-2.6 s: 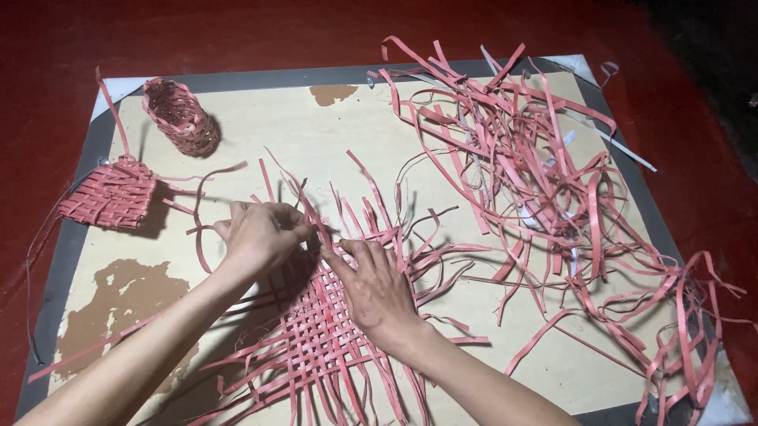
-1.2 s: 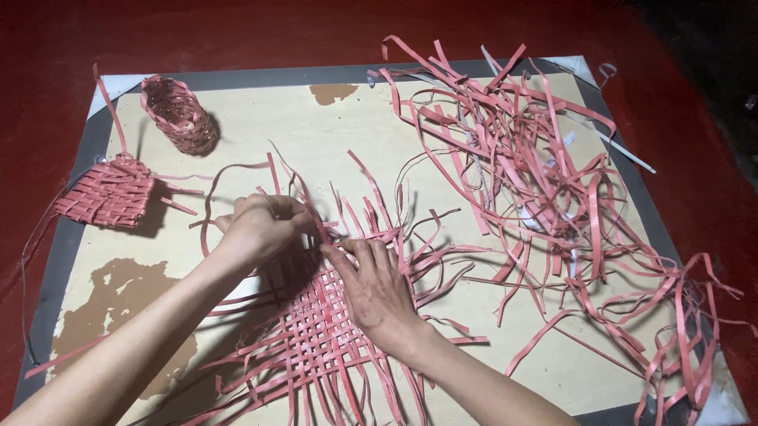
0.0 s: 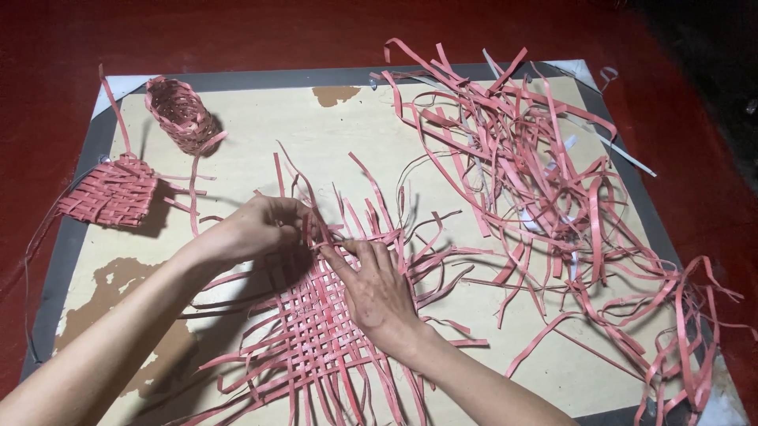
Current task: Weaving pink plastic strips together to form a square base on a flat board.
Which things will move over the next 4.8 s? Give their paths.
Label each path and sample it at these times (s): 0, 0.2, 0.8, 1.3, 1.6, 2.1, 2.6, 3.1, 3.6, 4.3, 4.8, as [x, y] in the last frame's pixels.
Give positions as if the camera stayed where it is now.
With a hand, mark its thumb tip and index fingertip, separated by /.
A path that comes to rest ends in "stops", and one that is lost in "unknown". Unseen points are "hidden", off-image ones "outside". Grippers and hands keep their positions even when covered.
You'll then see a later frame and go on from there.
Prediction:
left hand: [298, 238]/[318, 232] [295, 253]/[310, 236] [307, 238]/[309, 224] [288, 247]/[290, 223] [275, 257]/[279, 249] [285, 260]/[286, 254] [285, 276]/[282, 272] [273, 278]/[271, 273] [291, 233]/[309, 225] [315, 232]/[291, 202] [300, 239]/[298, 232]
right hand: [356, 285]/[324, 254] [355, 285]/[326, 255] [353, 286]/[325, 250] [360, 292]/[323, 252] [362, 292]/[325, 250] [357, 290]/[328, 246] [356, 283]/[335, 234] [356, 289]/[323, 253] [353, 285]/[344, 266] [355, 289]/[335, 267] [357, 287]/[330, 261]

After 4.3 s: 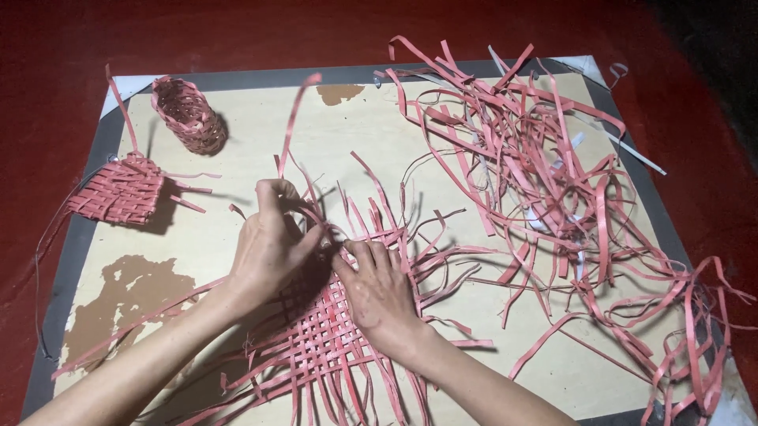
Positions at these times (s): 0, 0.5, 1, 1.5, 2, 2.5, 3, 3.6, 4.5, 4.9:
left hand: [318, 231]/[294, 201] [303, 238]/[301, 231] [279, 260]/[286, 250] [291, 231]/[306, 222] [307, 212]/[309, 211] [322, 224]/[317, 220] [359, 239]/[348, 234] [338, 227]/[337, 225] [266, 233]/[275, 238] [239, 293]/[258, 290]
right hand: [358, 288]/[338, 266] [360, 286]/[333, 260] [358, 287]/[329, 253] [356, 287]/[332, 256] [358, 288]/[336, 263] [357, 301]/[343, 284] [355, 284]/[352, 284] [343, 273]/[342, 271] [354, 287]/[327, 251] [361, 290]/[329, 242]

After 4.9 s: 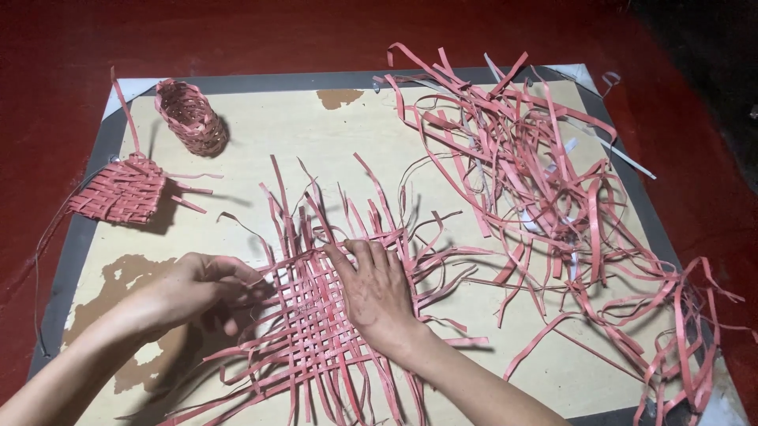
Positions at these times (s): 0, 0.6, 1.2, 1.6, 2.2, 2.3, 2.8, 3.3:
pink woven square base with loose strip ends: [329, 311] [331, 310] [331, 308] [331, 308] [344, 304] [349, 305] [342, 304] [336, 306]
left hand: [243, 292]/[261, 290] [223, 254]/[252, 255] [281, 274]/[280, 255] [274, 275]/[280, 269] [304, 370]/[323, 324] [291, 335]/[321, 292] [294, 290]/[301, 254] [300, 291]/[290, 265]
right hand: [362, 291]/[331, 243] [377, 299]/[328, 242] [363, 293]/[320, 255] [359, 291]/[329, 252] [395, 269]/[362, 236] [393, 274]/[360, 261] [369, 283]/[341, 244] [386, 292]/[333, 251]

